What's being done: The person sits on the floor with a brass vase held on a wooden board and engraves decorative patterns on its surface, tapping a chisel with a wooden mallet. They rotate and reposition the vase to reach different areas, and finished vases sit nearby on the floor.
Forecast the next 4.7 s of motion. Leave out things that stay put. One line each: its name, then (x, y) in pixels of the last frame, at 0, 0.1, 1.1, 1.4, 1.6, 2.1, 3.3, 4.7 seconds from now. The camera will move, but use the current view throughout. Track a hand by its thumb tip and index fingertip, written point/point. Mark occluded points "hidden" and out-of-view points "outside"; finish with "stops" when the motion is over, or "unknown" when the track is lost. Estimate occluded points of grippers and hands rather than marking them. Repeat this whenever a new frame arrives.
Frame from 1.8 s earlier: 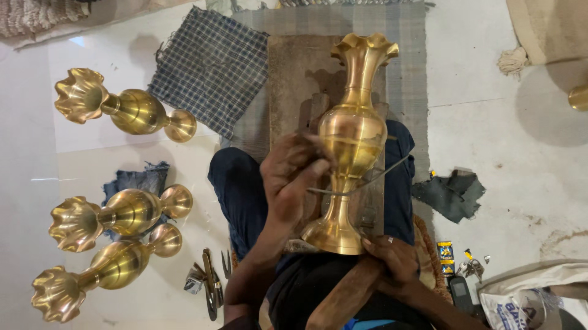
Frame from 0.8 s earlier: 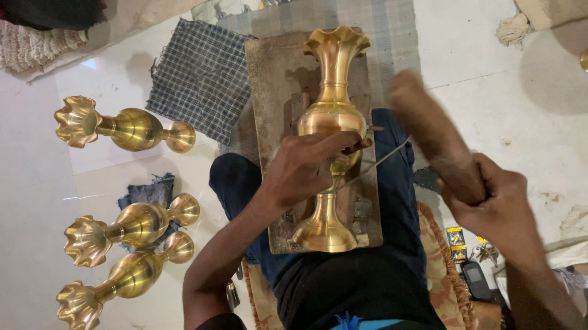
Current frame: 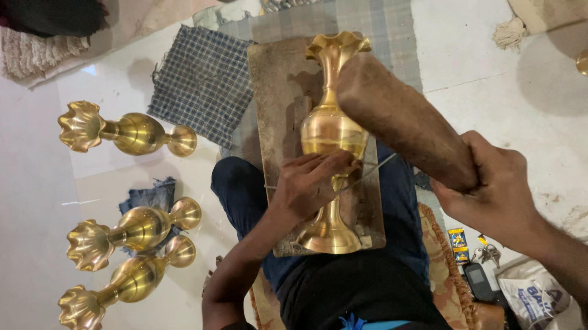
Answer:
wooden mallet stick: (409, 124) (363, 167) (352, 170) (357, 160) (365, 144) (342, 133) (252, 203) (320, 242)
small metal chisel: (351, 165) (344, 164) (271, 150) (297, 140) (312, 140) (313, 158) hidden (153, 235)
left hand: (342, 182)/(343, 162) (331, 183)/(335, 168) (279, 162)/(278, 147) (297, 156)/(292, 128) (302, 160)/(305, 130) (296, 174)/(306, 150) (237, 228)/(229, 211) (165, 237)/(152, 223)
right hand: (435, 183)/(444, 156) (430, 193)/(429, 161) (347, 220)/(355, 208) (359, 204)/(368, 195) (371, 191)/(381, 178) (403, 184)/(412, 160) (314, 245)/(313, 218) (282, 290)/(294, 281)

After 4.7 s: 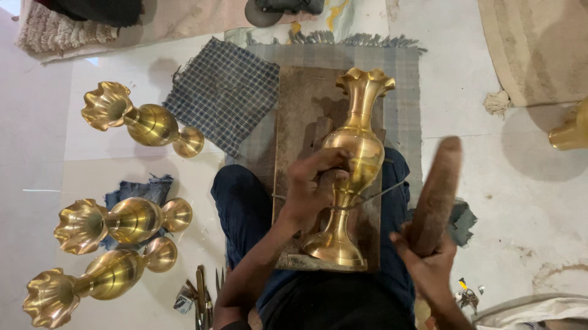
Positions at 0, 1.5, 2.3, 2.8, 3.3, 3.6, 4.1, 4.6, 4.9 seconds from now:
wooden mallet stick: (435, 196) (458, 135) (408, 147) (378, 159) (396, 151) (390, 160) (255, 89) (185, 91) (184, 124)
small metal chisel: (344, 162) (397, 150) hidden hidden (307, 143) (277, 124) (224, 128) (210, 145) (218, 146)
left hand: (346, 167)/(353, 151) (381, 162)/(405, 138) (362, 169)/(386, 147) (344, 181)/(361, 160) (313, 153)/(310, 138) (287, 135)/(283, 119) (224, 130)/(225, 120) (211, 147)/(210, 143) (211, 147)/(209, 135)
right hand: (395, 234)/(407, 227) (462, 188)/(467, 175) (455, 189)/(464, 170) (434, 193)/(440, 168) (379, 198)/(385, 191) (341, 192)/(349, 190) (281, 139)/(293, 112) (246, 132)/(246, 109) (239, 137)/(236, 116)

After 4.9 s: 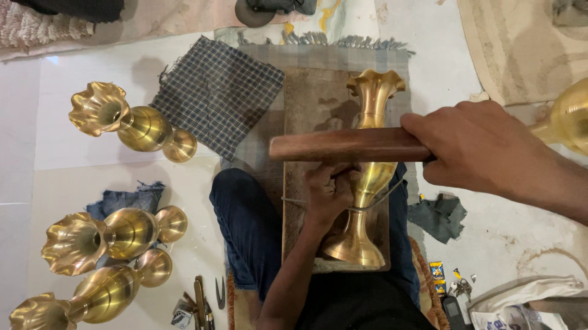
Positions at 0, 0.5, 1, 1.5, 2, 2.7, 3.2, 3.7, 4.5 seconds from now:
wooden mallet stick: (351, 146) (367, 133) (368, 148) (346, 146) (333, 167) (441, 219) (442, 190) (425, 235) (393, 287)
small metal chisel: (361, 165) (366, 165) hidden hidden hidden (252, 207) (249, 239) (304, 282) (304, 300)
thin grey cord: (356, 210) (356, 210) (356, 210) (356, 210) (356, 210) (356, 210) (353, 210) (347, 221) (335, 266)
left hand: (352, 165)/(356, 154) (352, 175)/(365, 156) (357, 169)/(366, 154) (337, 156)/(346, 151) (334, 178)/(341, 174) (258, 201)/(255, 199) (254, 236)/(260, 235) (318, 275)/(314, 278) (321, 284)/(310, 293)
right hand: (433, 160)/(428, 139) (440, 177)/(439, 155) (446, 168)/(450, 148) (424, 160)/(423, 139) (409, 183)/(405, 157) (416, 243)/(417, 245) (406, 233)/(408, 222) (397, 278)/(400, 269) (371, 320)/(379, 315)

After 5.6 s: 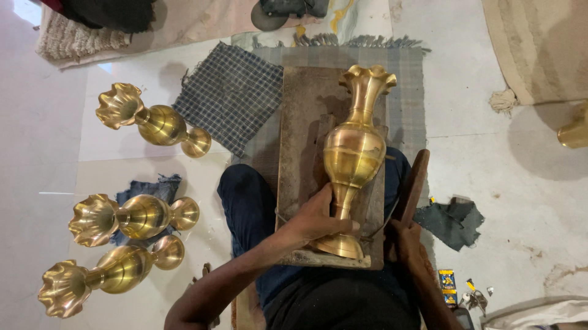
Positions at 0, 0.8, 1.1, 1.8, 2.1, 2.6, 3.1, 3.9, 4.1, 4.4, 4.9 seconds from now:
brass vase with fluted rim: (354, 156) (242, 155) (226, 167) (157, 180) (149, 147) (124, 137) (133, 150) stops
brass vase with fluted rim: (144, 217) (144, 217) (144, 217) (144, 217) (144, 217) (144, 217) (144, 217) (142, 204) (146, 216) (145, 222) (308, 182)
wooden mallet stick: (411, 197) (411, 196) (412, 191) (400, 176) (395, 165) (388, 155) (383, 155) (392, 176) (398, 188) (405, 191) (406, 206)
left hand: (358, 226)/(350, 186) (272, 239)/(278, 196) (254, 230)/(250, 197) (170, 152)/(169, 148) (142, 123)/(115, 125) (124, 120)/(104, 117) (150, 155)/(131, 148) (120, 202)/(73, 185) (135, 230)/(95, 209) (77, 280)/(41, 218) (285, 96)/(341, 79)
right hand: (389, 214)/(385, 219) (387, 213)/(383, 218) (387, 203)/(384, 211) (377, 179)/(370, 193) (367, 172)/(361, 179) (356, 169)/(355, 169) (352, 175)/(351, 169) (376, 182)/(362, 187) (382, 195)/(372, 197) (387, 210)/(408, 206) (345, 292)/(353, 236)

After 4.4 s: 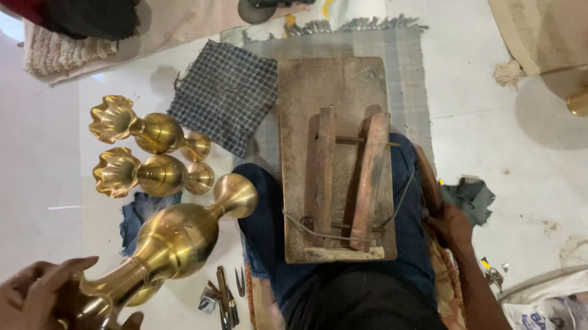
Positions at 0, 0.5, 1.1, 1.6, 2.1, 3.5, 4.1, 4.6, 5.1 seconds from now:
brass vase with fluted rim: (176, 241) (350, 211) (358, 174) (355, 170) (338, 166) stops
wooden two-rail cradle: (347, 179) (347, 179) (347, 179) (342, 177) (328, 168) stops
left hand: (136, 308)/(97, 254) (328, 121)/(379, 98) (416, 85)/(423, 51) (335, 138)/(324, 105) (283, 146)/(277, 138) (245, 157)/(248, 149) (249, 155)/(248, 160) (212, 163)/(216, 158) (233, 225)/(226, 220)
right hand: (414, 208)/(434, 202) (393, 296)/(396, 242) (366, 285)/(358, 248) (368, 278)/(357, 245) (367, 271)/(357, 241) (406, 258)/(402, 244) (457, 271)/(473, 263) (439, 286)/(440, 279) (387, 158)/(383, 150)

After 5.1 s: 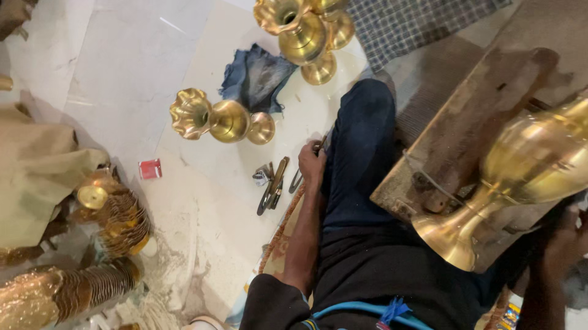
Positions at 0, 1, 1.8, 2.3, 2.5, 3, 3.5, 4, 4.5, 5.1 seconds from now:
brass vase with fluted rim: (535, 160) (535, 160) (535, 160) (535, 160) (535, 160) (554, 155) (538, 157) (546, 153) (548, 145) (563, 135)
metal divider compass: (272, 186) (272, 186) (283, 181) (288, 202) (379, 190) (558, 250) (565, 247) (568, 238) (556, 241) (540, 221)
left hand: (326, 136)/(322, 126) (276, 180)/(267, 174) (290, 190)/(277, 186) (298, 190)/(292, 179) (384, 194)/(386, 174) (506, 192)/(521, 146) (522, 199)/(518, 114) (533, 192)/(532, 117) (532, 188)/(532, 116) (541, 182)/(536, 109)
right hand: (577, 190)/(577, 178) (555, 198)/(550, 177) (561, 203)/(555, 188) (587, 222)/outside (548, 256)/(547, 234) (529, 246)/(586, 230) (546, 243)/outside (552, 237)/outside (548, 264)/(560, 230) (552, 251)/(572, 227)

